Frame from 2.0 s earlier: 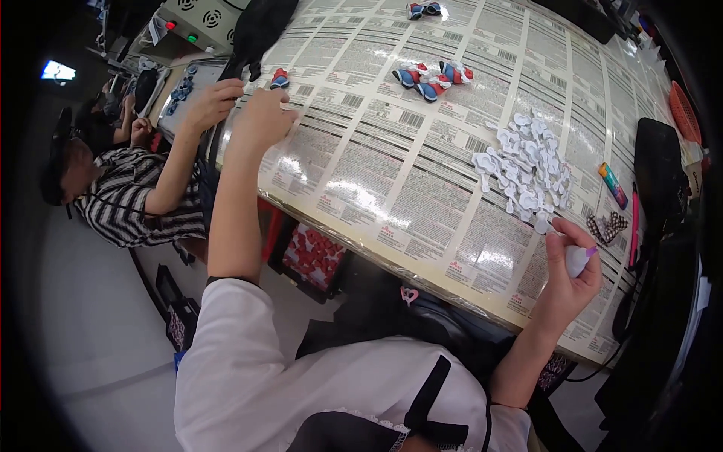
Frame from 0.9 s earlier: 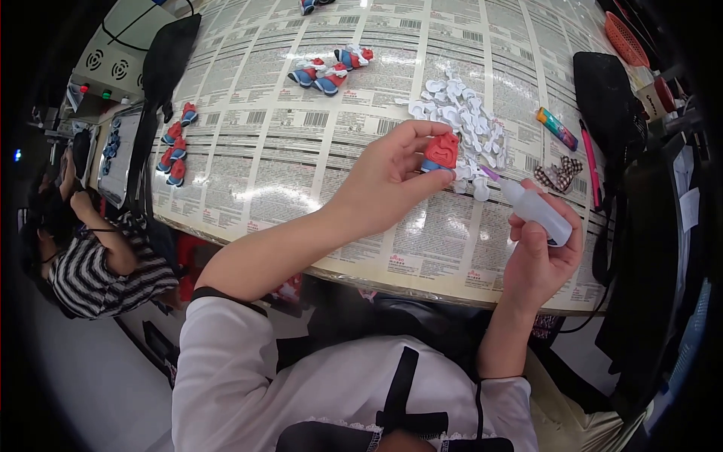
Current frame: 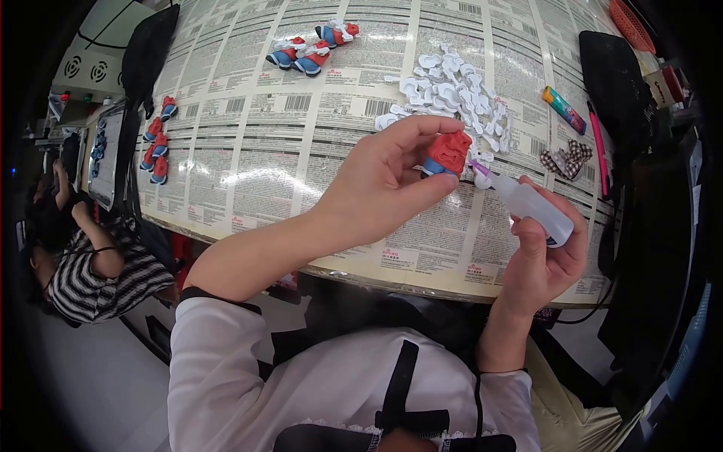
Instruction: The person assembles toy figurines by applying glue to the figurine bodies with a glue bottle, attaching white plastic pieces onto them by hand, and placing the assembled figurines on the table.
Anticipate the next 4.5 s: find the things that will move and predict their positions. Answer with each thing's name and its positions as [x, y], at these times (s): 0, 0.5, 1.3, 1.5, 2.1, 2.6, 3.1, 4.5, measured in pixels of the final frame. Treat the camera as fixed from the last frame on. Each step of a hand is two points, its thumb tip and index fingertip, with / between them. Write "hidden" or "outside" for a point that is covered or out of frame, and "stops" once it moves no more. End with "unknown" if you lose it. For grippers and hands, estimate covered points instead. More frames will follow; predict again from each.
glue bottle with purple nozzle: [534, 209] [535, 213] [526, 212] [556, 206] [519, 185] [549, 197] [519, 192] [509, 187]
red and blue figurine body: [446, 155] [446, 151] [446, 154] [442, 146] [413, 113] [445, 152] [452, 167] [451, 167]
white plastic guitar piece: hidden hidden hidden hidden hidden [490, 185] [449, 176] [452, 164]
left hand: [452, 187]/[458, 127] [450, 184]/[456, 126] [444, 182]/[458, 127] [443, 176]/[452, 122] [426, 129]/[412, 85] [447, 185]/[461, 128] [454, 207]/[469, 140] [445, 166]/[461, 147]
right hand: [518, 225]/[548, 193] [520, 222]/[543, 194] [522, 224]/[539, 194] [542, 210]/[566, 192] [497, 185]/[505, 169] [507, 184]/[521, 165] [474, 183]/[488, 176] [473, 177]/[469, 169]

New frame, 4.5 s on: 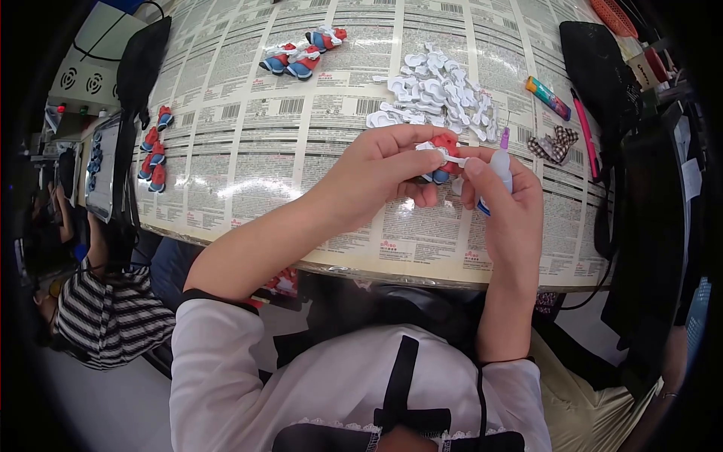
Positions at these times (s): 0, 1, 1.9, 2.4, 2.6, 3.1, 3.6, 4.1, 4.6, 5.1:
glue bottle with purple nozzle: [499, 173] [519, 194] [512, 204] [509, 204] [509, 204] [514, 201] [515, 189] [528, 190] [525, 186] [537, 180]
red and blue figurine body: [443, 158] [470, 163] [462, 181] [461, 187] [462, 187] [467, 183] [420, 121] [332, 67] stops
red and blue figurine body: [165, 118] [165, 118] [165, 118] [165, 118] [165, 118] [165, 118] [165, 118] [165, 118] [170, 84] [423, 134]
white plastic guitar piece: [443, 155] [458, 178] [448, 193] [448, 199] [447, 199] [451, 197] [427, 126] [331, 56] stops
left hand: [436, 157]/[451, 139] [445, 191]/[446, 168] [443, 197]/[467, 155] [435, 197]/[461, 161] [435, 197]/[462, 161] [443, 201]/[467, 157] [438, 147]/[439, 107] [213, 72]/[204, 64] [192, 81]/[174, 61] [442, 168]/[444, 111]
right hand: [464, 166]/[460, 159] [469, 183]/[492, 144] [467, 190]/[478, 164] [467, 193]/[474, 166] [465, 193]/[474, 168] [468, 190]/[480, 164] [470, 176]/[485, 139] [485, 170]/[502, 141] [484, 168]/[501, 143] [527, 190]/[544, 159]

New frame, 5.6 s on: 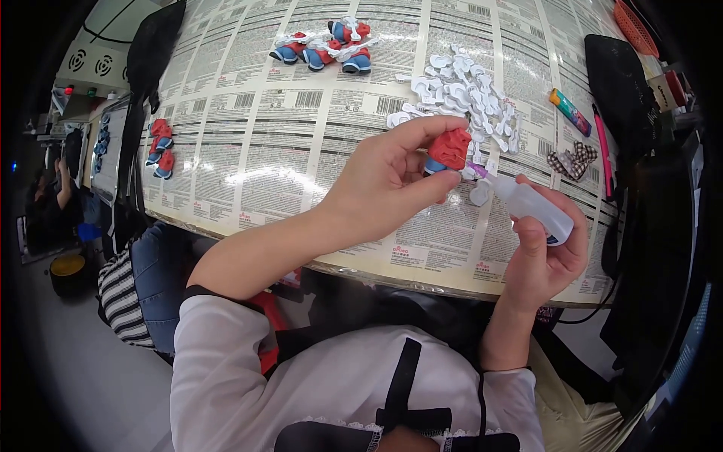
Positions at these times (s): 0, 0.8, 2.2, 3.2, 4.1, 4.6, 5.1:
glue bottle with purple nozzle: [534, 208] [537, 211] [511, 188] [522, 196] [508, 205] [514, 192] [517, 201]
red and blue figurine body: [447, 151] [447, 152] [434, 141] [452, 165] [454, 174] [457, 170] [466, 182]
white plastic guitar piece: [480, 193] [480, 193] [487, 183] [454, 180] [446, 180] [458, 169] [464, 189]
left hand: [454, 182]/[462, 125] [451, 183]/[461, 126] [447, 175]/[449, 114] [451, 204]/[468, 142] [447, 192]/[469, 155] [452, 172]/[469, 151] [456, 202]/[480, 153]
right hand: [516, 220]/[543, 191] [532, 218]/[546, 189] [492, 189]/[505, 182] [472, 193]/[487, 178] [462, 193]/[477, 167] [480, 179]/[475, 165] [468, 201]/[487, 162]

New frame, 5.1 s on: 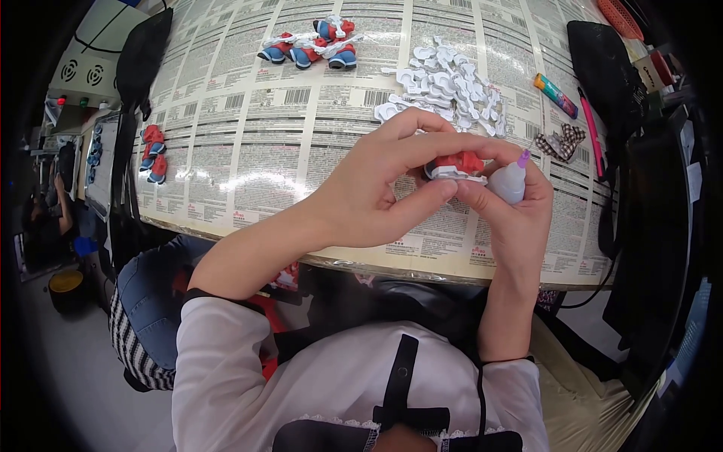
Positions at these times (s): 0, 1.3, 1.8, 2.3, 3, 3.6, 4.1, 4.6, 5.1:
glue bottle with purple nozzle: [508, 182] [518, 201] [511, 206] [508, 210] [512, 206] [515, 203] [514, 203] [509, 195] [502, 190]
red and blue figurine body: [456, 165] [470, 167] [467, 179] [466, 183] [466, 185] [473, 178] [470, 174] [456, 154] [451, 150]
white plastic guitar piece: [455, 174] [460, 185] [452, 193] [453, 196] [452, 197] [459, 192] [455, 190] [459, 150] [454, 150]
left hand: [448, 186]/[469, 137] [449, 195]/[457, 147] [440, 198]/[456, 161] unknown
right hand: [459, 185]/[476, 146] [475, 180]/[489, 150] [471, 187]/[475, 163] [470, 190]/[473, 167] unknown

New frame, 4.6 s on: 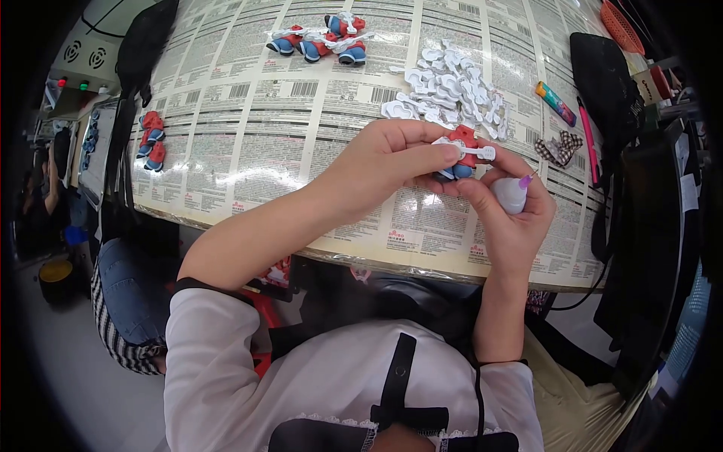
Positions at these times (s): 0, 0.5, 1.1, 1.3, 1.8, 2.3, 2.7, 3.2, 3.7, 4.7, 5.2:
glue bottle with purple nozzle: [509, 194] [503, 189] [515, 189] [521, 194] [517, 193] [541, 175] [540, 181] [534, 191] [525, 188] [524, 190] [519, 193]
red and blue figurine body: [460, 153] [455, 149] [313, 18] stops
red and blue figurine body: [155, 157] [155, 157] [155, 157] [154, 151] [152, 136] [445, 130] [426, 126] [439, 129] [442, 135] stops
white plastic guitar piece: [463, 149] [459, 149] [313, 9] stops
left hand: [449, 151]/[463, 144] [449, 150]/[457, 136] [297, 14]/[291, 11] [197, 51]/[181, 42] [161, 138]/[143, 132] [445, 114]/[456, 113] [446, 144]/[449, 103] [449, 159]/[452, 108] [451, 167]/[456, 114] [437, 165]/[450, 116] [439, 163]/[449, 115]
right hand: [458, 185]/[481, 145] [452, 181]/[472, 144] [473, 170]/[487, 147] [479, 169]/[491, 148] [476, 172]/[486, 153] [525, 176]/[546, 148] [535, 192]/[546, 167] [530, 205]/[548, 176] [506, 204]/[536, 174] [512, 204]/[533, 175] [502, 207]/[531, 180]

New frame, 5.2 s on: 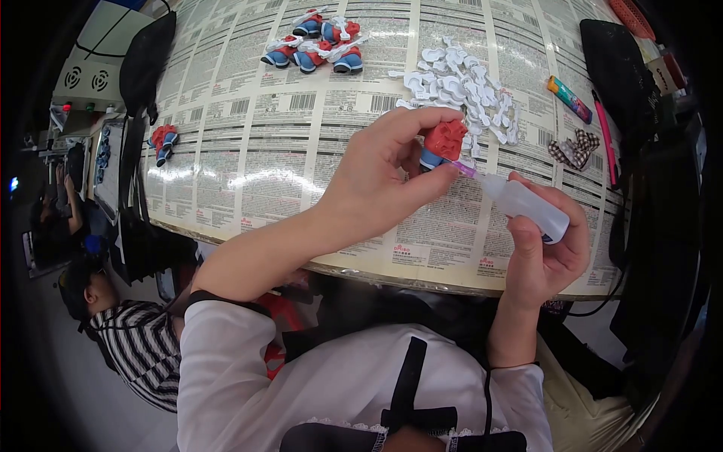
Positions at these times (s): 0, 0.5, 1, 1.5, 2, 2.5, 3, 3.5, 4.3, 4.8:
glue bottle with purple nozzle: [529, 207] [517, 182] [518, 177] [553, 192] [525, 183] [523, 188] [514, 204] [514, 186] [542, 207] [534, 208]
red and blue figurine body: [443, 145] [404, 102] [390, 86] [446, 139] [452, 151] [453, 153] [454, 164] [457, 156] [493, 170] [491, 165]
white plastic guitar piece: hidden hidden [492, 161] [487, 172] [450, 160] [449, 160] [446, 172] [458, 153] [478, 188] [491, 183]
left hand: [445, 174]/[454, 121] [427, 129]/[416, 85] [407, 99]/[394, 69] [456, 177]/[461, 112] [455, 192]/[465, 126] [449, 179]/[465, 132] [448, 186]/[465, 142] [448, 157]/[470, 136] [459, 201]/[459, 173] [461, 204]/[463, 178]
right hand: [510, 222]/[542, 191] [483, 177]/[500, 156] [486, 178]/[500, 168] [507, 174]/[521, 160] [473, 170]/[489, 157] [470, 172]/[487, 155] [462, 186]/[482, 157] [481, 166]/[476, 150] [480, 199]/[516, 155] [483, 185]/[515, 149]

